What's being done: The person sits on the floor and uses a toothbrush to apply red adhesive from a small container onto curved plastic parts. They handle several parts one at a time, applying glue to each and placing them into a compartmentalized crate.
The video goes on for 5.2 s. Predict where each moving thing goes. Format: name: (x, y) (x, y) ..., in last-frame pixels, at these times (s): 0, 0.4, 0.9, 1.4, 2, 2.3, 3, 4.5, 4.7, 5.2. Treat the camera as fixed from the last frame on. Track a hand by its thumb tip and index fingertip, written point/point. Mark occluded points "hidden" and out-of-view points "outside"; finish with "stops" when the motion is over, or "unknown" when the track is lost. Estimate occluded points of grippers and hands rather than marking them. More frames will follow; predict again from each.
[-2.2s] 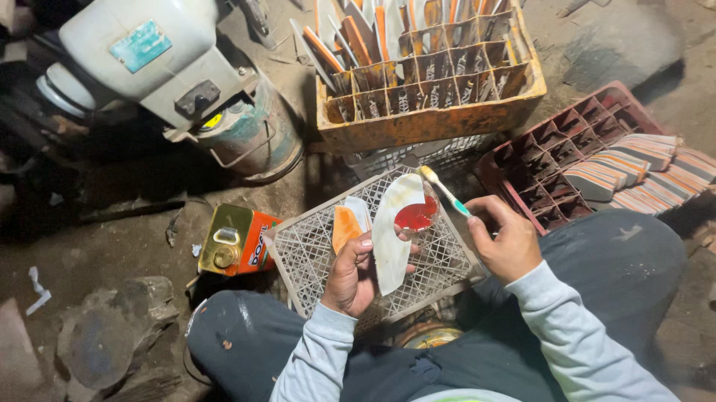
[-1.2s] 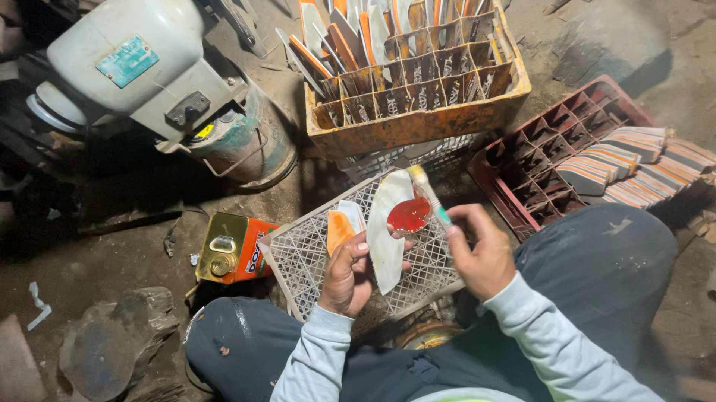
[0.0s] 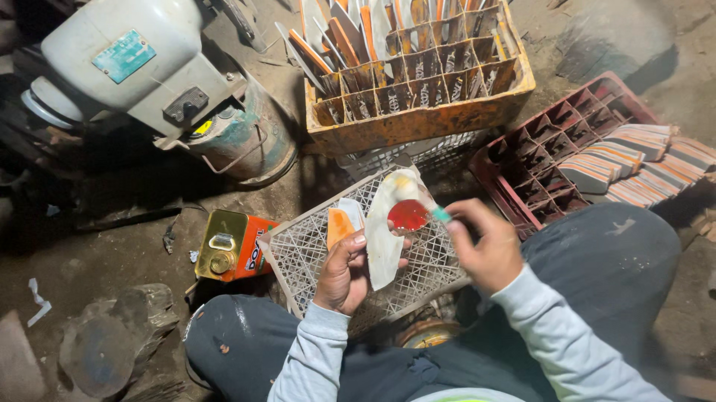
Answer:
white and green toothbrush: (427, 203) (442, 196) (424, 197) (466, 173) (543, 98) (528, 106) (526, 95) (518, 62) (522, 55) (571, 11)
white curved plastic piece: (379, 227) (369, 223) (377, 229) (370, 227) (384, 119) (395, 26) hidden hidden hidden hidden
yellow compartment crate: (416, 82) (416, 82) (416, 82) (416, 82) (416, 82) (416, 82) (416, 82) (420, 90) (409, 96) (412, 95)
left hand: (359, 236)/(390, 222) (349, 237)/(379, 221) (358, 242)/(390, 228) (351, 251)/(384, 231) (345, 165)/(341, 133) (371, 25)/(373, 25) (398, 38)/(406, 20) (329, 69)/(311, 54) (311, 103)/(306, 111) (314, 104)/(307, 104)
right hand: (452, 222)/(447, 210) (464, 221)/(461, 209) (453, 216)/(449, 202) (487, 198)/(482, 189) (529, 125)/(515, 127) (516, 137)/(503, 141) (520, 131)/(499, 131) (502, 87)/(526, 76) (503, 86)/(531, 73) (523, 55)/(561, 50)

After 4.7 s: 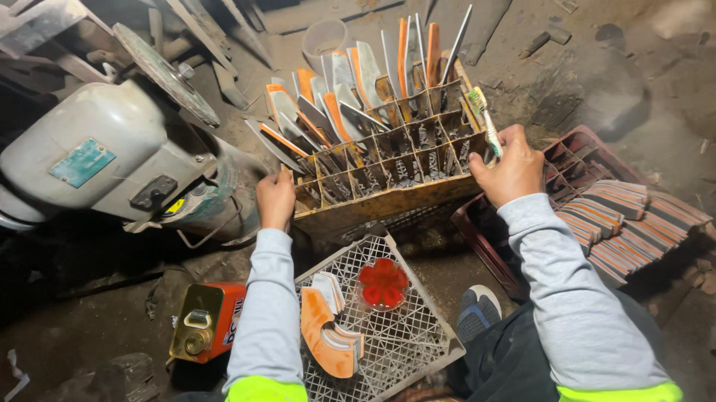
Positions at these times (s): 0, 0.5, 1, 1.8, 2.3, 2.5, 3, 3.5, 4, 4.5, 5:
white and green toothbrush: (489, 125) (532, 83) (492, 140) (491, 153) (494, 146) (489, 147) (474, 180) (468, 170) (465, 239) (470, 255) (470, 242)
orange curved plastic piece: (315, 335) (315, 335) (315, 335) (315, 335) (315, 335) (315, 335) (315, 335) (315, 335) (315, 335) (311, 332) (239, 399)
yellow compartment crate: (384, 159) (389, 153) (375, 164) (390, 148) (384, 146) (383, 149) (372, 166) (367, 164) (364, 170) stops
grey plastic mesh crate: (386, 221) (386, 221) (386, 221) (386, 221) (344, 202) (345, 206) (338, 217) (332, 215) stops
left hand: (286, 170)/(283, 176) (288, 172)/(281, 172) (268, 152)/(263, 151) (280, 102)/(275, 94) (297, 175)/(298, 171) (293, 183)/(296, 178) (289, 187)/(282, 187) (271, 195)/(270, 202) (317, 315)/(300, 309) (332, 324)/(306, 315) (266, 359)/(264, 362)
right hand: (472, 154)/(500, 141) (491, 123)/(527, 117) (481, 160)/(497, 171) (454, 179)/(488, 174) (460, 179)/(487, 167) (459, 181)/(484, 168) (440, 205)/(464, 195) (438, 191)/(468, 183) (437, 265)/(462, 248) (449, 280)/(472, 259) (451, 268)/(465, 253)

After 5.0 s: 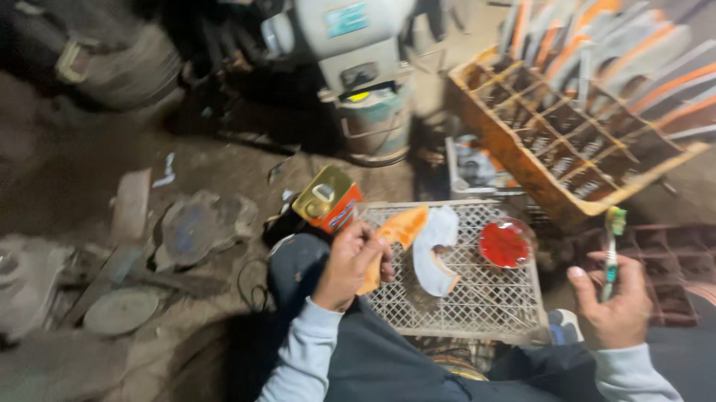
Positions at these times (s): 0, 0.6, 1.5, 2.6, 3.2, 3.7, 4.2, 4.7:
white and green toothbrush: (612, 255) (578, 247) (543, 256) (546, 274) (520, 263) (530, 255) (554, 251) (538, 261)
orange curved plastic piece: (388, 238) (298, 318) (437, 223) (432, 221) (459, 239) (470, 242) stops
left hand: (379, 242)/(375, 245) (308, 342)/(301, 336) (408, 217)/(427, 217) (412, 215)/(423, 217) (439, 232)/(453, 240) (446, 236)/(459, 244) (444, 233)/(456, 239) (447, 229)/(458, 236)
right hand: (575, 269)/(597, 263) (547, 267)/(563, 253) (567, 286)/(569, 270) (584, 297)/(571, 291) (540, 289)/(543, 280) (537, 285)/(541, 275) (578, 282)/(583, 272) (562, 287)/(566, 275)

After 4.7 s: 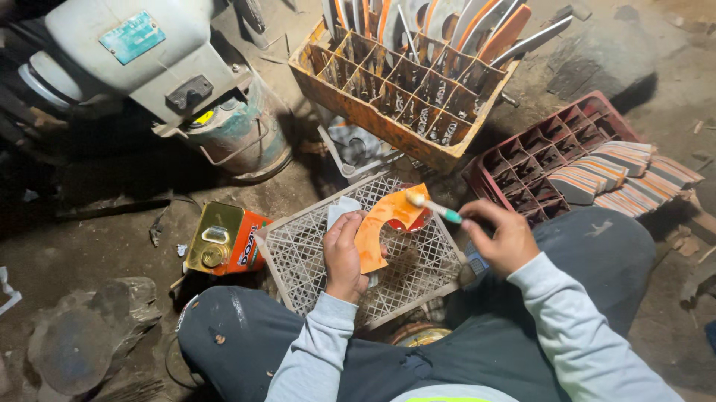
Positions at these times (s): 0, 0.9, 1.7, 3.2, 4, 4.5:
white and green toothbrush: (440, 209) (469, 191) (395, 227) (444, 180) (436, 241) (424, 227)
orange curved plastic piece: (378, 217) (374, 215) (379, 211) (366, 207) (374, 208) (372, 200)
left hand: (354, 216)/(366, 217) (350, 217)/(359, 213) (347, 218)/(351, 207) (334, 216)/(337, 207) (337, 219)/(344, 211) (341, 221)/(369, 210)
right hand: (466, 223)/(465, 211) (492, 208)/(493, 198) (421, 245)/(420, 232) (466, 204)/(467, 195) (412, 266)/(411, 264) (397, 259)/(398, 264)

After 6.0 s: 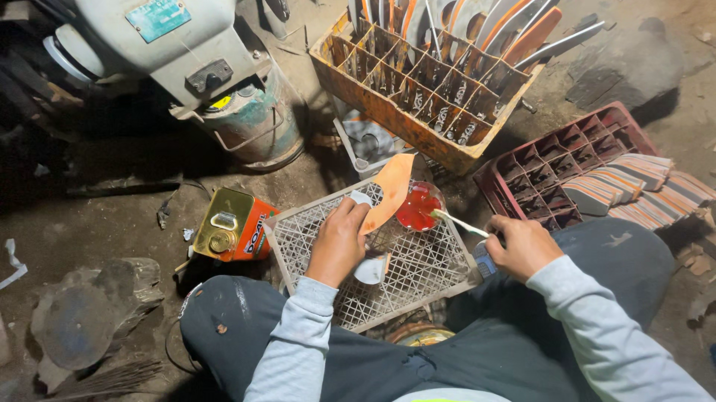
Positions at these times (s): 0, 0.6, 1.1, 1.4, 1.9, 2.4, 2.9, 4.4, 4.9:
white and green toothbrush: (464, 224) (463, 201) (444, 222) (478, 187) (456, 200) (480, 185) (461, 211) (454, 200) (457, 227)
orange curved plastic piece: (390, 195) (412, 211) (414, 207) (418, 210) (423, 217) (419, 210) (421, 215) (417, 210) (414, 207)
left hand: (359, 232)/(367, 208) (371, 244)/(384, 224) (372, 244)/(385, 221) (374, 245)/(388, 221) (381, 246)/(393, 227) (374, 243)/(389, 221) (378, 246)/(393, 226) (376, 247)/(389, 220) (375, 244)/(386, 219)
right hand: (489, 237)/(490, 231) (483, 217)/(477, 206) (480, 233)/(471, 217) (499, 209)/(496, 195) (486, 222)/(478, 206) (505, 206)/(502, 194) (495, 227)/(483, 210) (480, 218)/(476, 205) (490, 239)/(480, 224)

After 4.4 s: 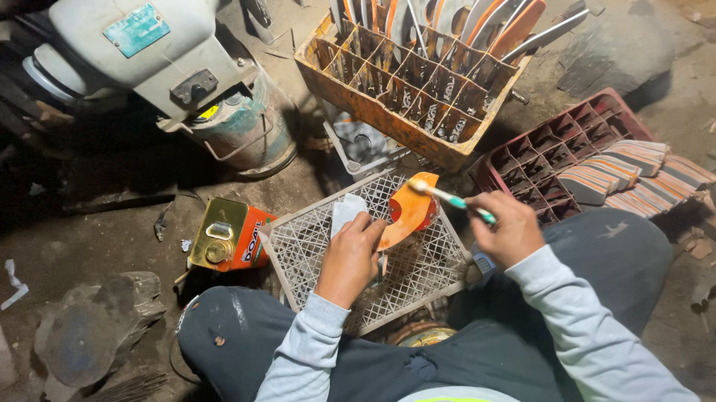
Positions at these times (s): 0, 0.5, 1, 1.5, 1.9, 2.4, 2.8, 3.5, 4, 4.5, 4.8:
white and green toothbrush: (447, 198) (453, 225) (448, 214) (477, 192) (442, 196) (437, 213) (430, 219) (423, 203) (451, 213) (421, 205) (405, 204)
orange curved plastic piece: (412, 210) (408, 207) (411, 207) (394, 192) (409, 197) (426, 237) (425, 246) (330, 160) (355, 178) (401, 188) (404, 187)
left hand: (373, 249)/(383, 221) (371, 246)/(381, 221) (374, 247)/(384, 222) (408, 244)/(387, 212) (430, 261)/(392, 208) (391, 268)/(394, 201) (389, 275)/(400, 223) (313, 202)/(289, 152) (346, 219)/(325, 172) (395, 229)/(370, 190) (396, 227)/(372, 186)
right hand: (475, 214)/(470, 202) (486, 235)/(475, 220) (485, 227)/(476, 210) (460, 229)/(459, 220) (431, 231)/(427, 228) (454, 245)/(441, 241) (447, 251)/(437, 247) (460, 212)/(453, 197) (480, 213)/(476, 217) (445, 222)/(448, 215) (423, 227)/(427, 219)

